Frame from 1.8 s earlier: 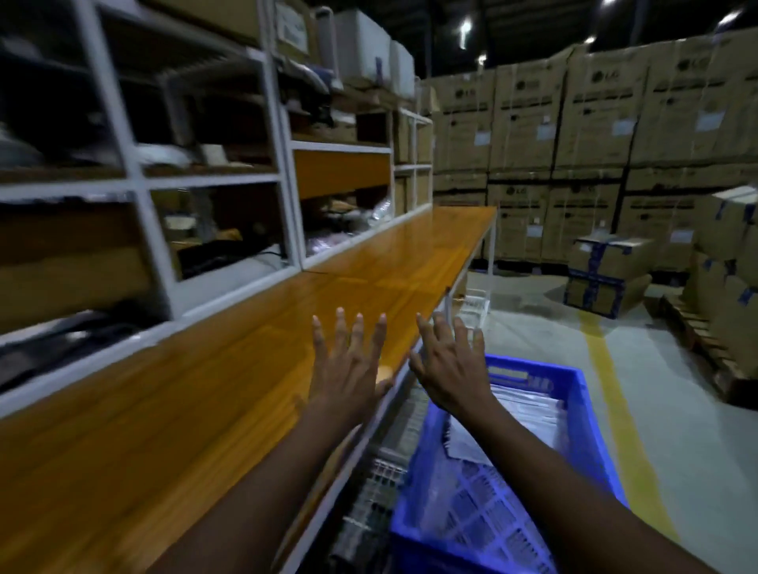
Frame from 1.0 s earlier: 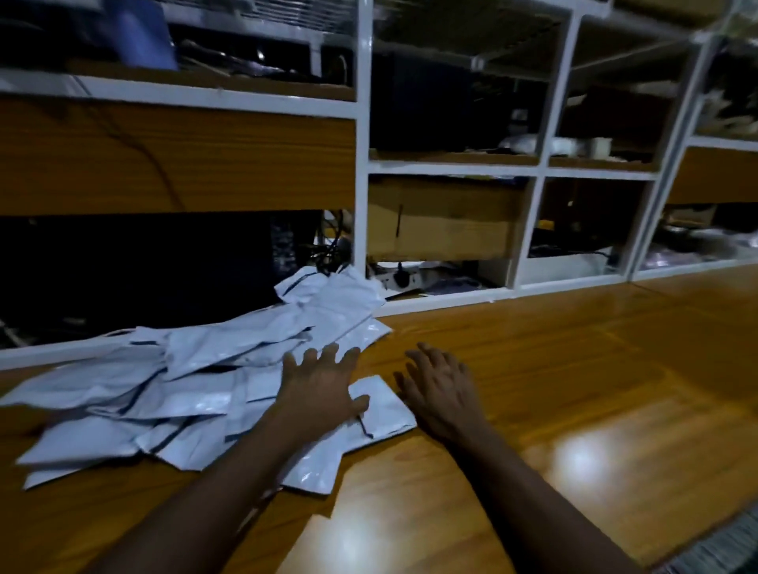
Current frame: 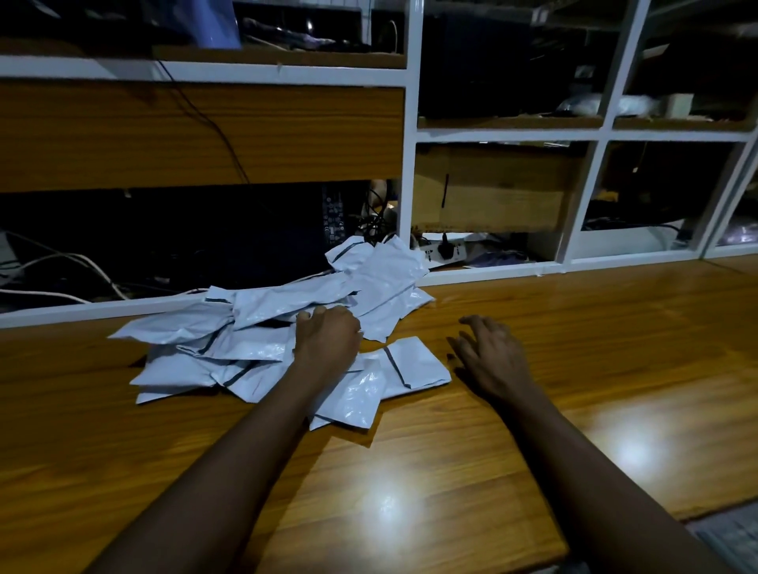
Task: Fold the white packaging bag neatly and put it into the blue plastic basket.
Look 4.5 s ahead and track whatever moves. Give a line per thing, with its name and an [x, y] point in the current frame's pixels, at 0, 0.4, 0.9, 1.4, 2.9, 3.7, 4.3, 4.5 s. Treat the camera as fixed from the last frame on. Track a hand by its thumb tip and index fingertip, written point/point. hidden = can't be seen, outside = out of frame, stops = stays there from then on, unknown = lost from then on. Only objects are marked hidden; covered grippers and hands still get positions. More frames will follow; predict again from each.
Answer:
white packaging bag: [322, 331] [405, 316] [529, 330] [549, 329] [581, 347] stops
left hand: [358, 327]/[350, 333] [439, 300]/[432, 302] [588, 365]/[572, 368] [552, 345]/[559, 334] [578, 337]/[573, 320] stops
right hand: [454, 345]/[459, 328] [489, 346]/[498, 330] [607, 340]/[608, 329] [591, 333]/[592, 324] [588, 338]/[588, 330] [575, 346]/[576, 330] [590, 341]/[595, 337] [610, 342]/[620, 337]

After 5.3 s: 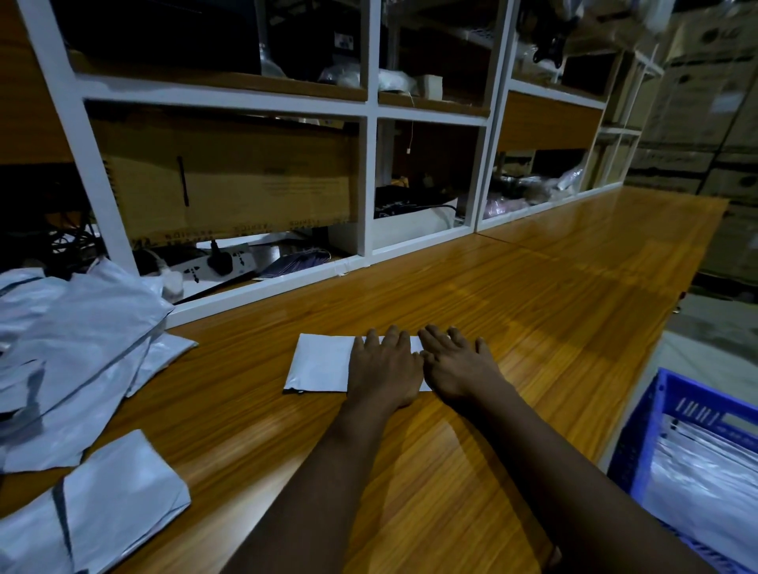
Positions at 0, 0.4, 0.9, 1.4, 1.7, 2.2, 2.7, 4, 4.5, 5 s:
left hand: [417, 351]/[404, 325] [401, 346]/[380, 322] [364, 344]/[344, 322] [348, 355]/[326, 329] [346, 356]/[326, 332] [354, 349]/[355, 325] [379, 373]/[371, 335] [338, 365]/[308, 338] [382, 364]/[377, 330] [376, 352]/[353, 332]
right hand: [422, 354]/[424, 325] [420, 357]/[423, 330] [420, 352]/[424, 325] [418, 361]/[419, 340] [404, 363]/[420, 326] [394, 351]/[397, 328] [377, 368]/[374, 334] [409, 380]/[414, 356] [381, 372]/[388, 341] [392, 364]/[398, 354]

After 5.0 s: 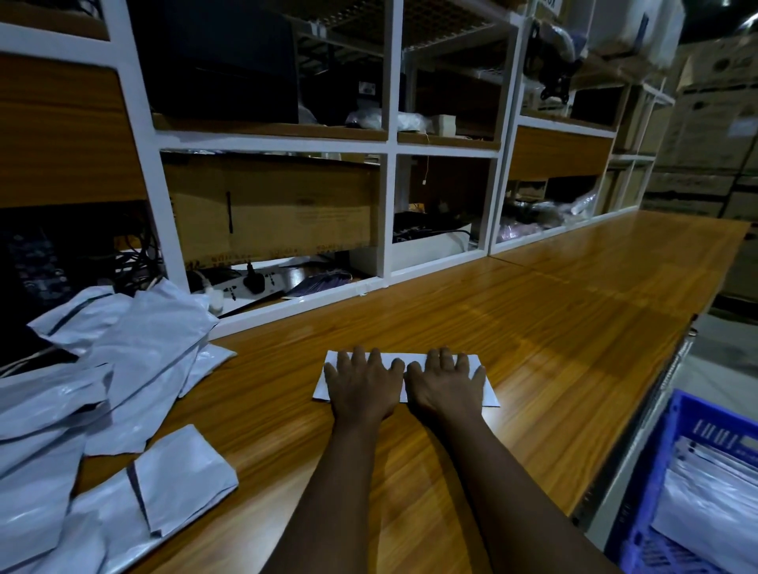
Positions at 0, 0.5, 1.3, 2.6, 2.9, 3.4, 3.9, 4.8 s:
left hand: [394, 365]/[374, 346] [367, 357]/[346, 342] [390, 364]/[392, 346] [380, 375]/[371, 353] [378, 367]/[365, 347] [367, 364]/[349, 345] [359, 361]/[334, 343] [394, 395]/[364, 347]
right hand: [409, 376]/[414, 367] [435, 361]/[459, 344] [400, 386]/[406, 384] [416, 381]/[419, 364] [422, 381]/[425, 364] [433, 377]/[440, 359] [455, 379]/[471, 376] [424, 383]/[430, 359]

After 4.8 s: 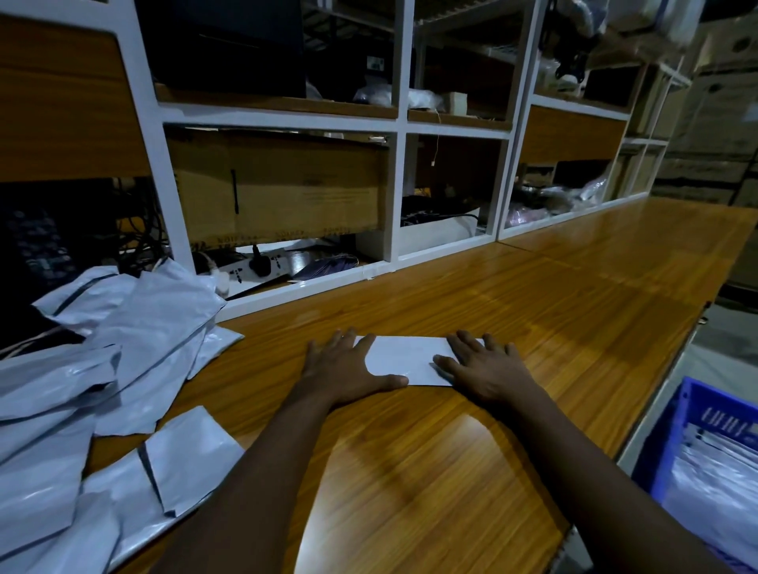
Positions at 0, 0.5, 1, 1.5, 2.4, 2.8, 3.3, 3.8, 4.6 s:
white packaging bag: [407, 360] [409, 361] [407, 363] [409, 364] [601, 418] outside outside outside outside
left hand: [404, 378]/[373, 331] [395, 331]/[391, 326] [397, 326]/[393, 329] [395, 327]/[391, 327] [574, 350]/[559, 355] [742, 399]/[728, 398] [741, 484]/[731, 481] [724, 541]/[751, 477] outside
right hand: [436, 367]/[440, 343] [427, 336]/[432, 331] [421, 332]/[425, 322] [422, 331]/[426, 324] [619, 373]/[609, 383] outside outside outside outside

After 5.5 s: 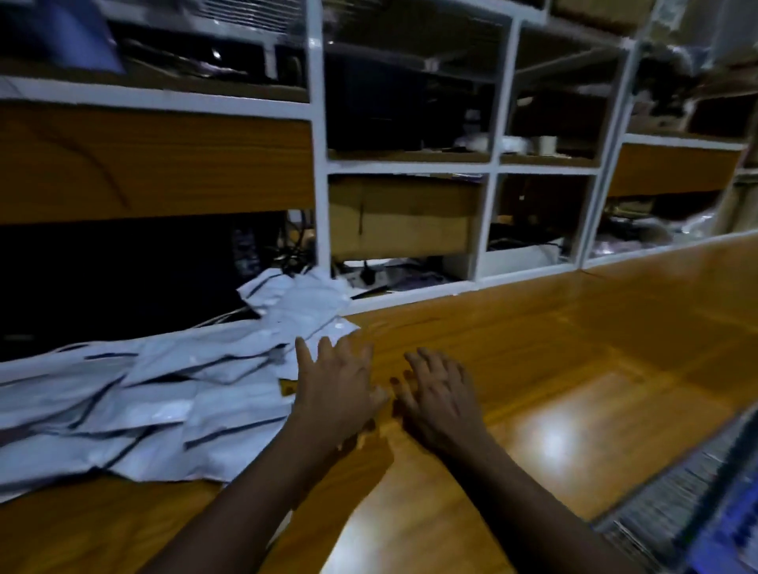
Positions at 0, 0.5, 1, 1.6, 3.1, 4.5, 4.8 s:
white packaging bag with black strip: hidden [326, 413] [357, 389] [422, 372] [470, 357] [471, 369] [471, 365]
left hand: [389, 387]/[364, 356] [357, 421]/[340, 367] [394, 397]/[383, 333] [446, 374]/[434, 345] [469, 347]/[468, 327] [467, 360]/[466, 337] [466, 354]/[464, 332]
right hand: [400, 387]/[405, 361] [385, 367]/[392, 348] [388, 371]/[394, 368] [476, 356]/[481, 354] [474, 349]/[476, 329] [476, 365]/[474, 351] [472, 360]/[475, 339]

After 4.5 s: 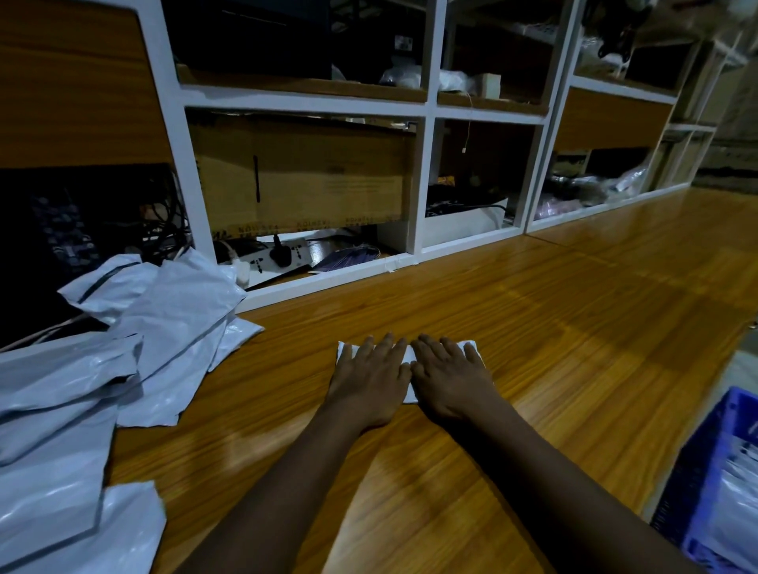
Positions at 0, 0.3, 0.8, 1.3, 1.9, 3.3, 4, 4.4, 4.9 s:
left hand: [403, 363]/[402, 330] [403, 353]/[400, 323] [406, 356]/[402, 329] [411, 365]/[398, 333] [407, 388]/[382, 336] [407, 345]/[409, 328] [399, 357]/[388, 326] [390, 357]/[374, 327] [404, 375]/[403, 338]
right hand: [413, 371]/[413, 346] [410, 358]/[413, 329] [411, 364]/[416, 340] [414, 370]/[418, 358] [421, 392]/[441, 339] [412, 359]/[419, 331] [414, 361]/[426, 345] [425, 364]/[438, 349] [421, 379]/[425, 344]

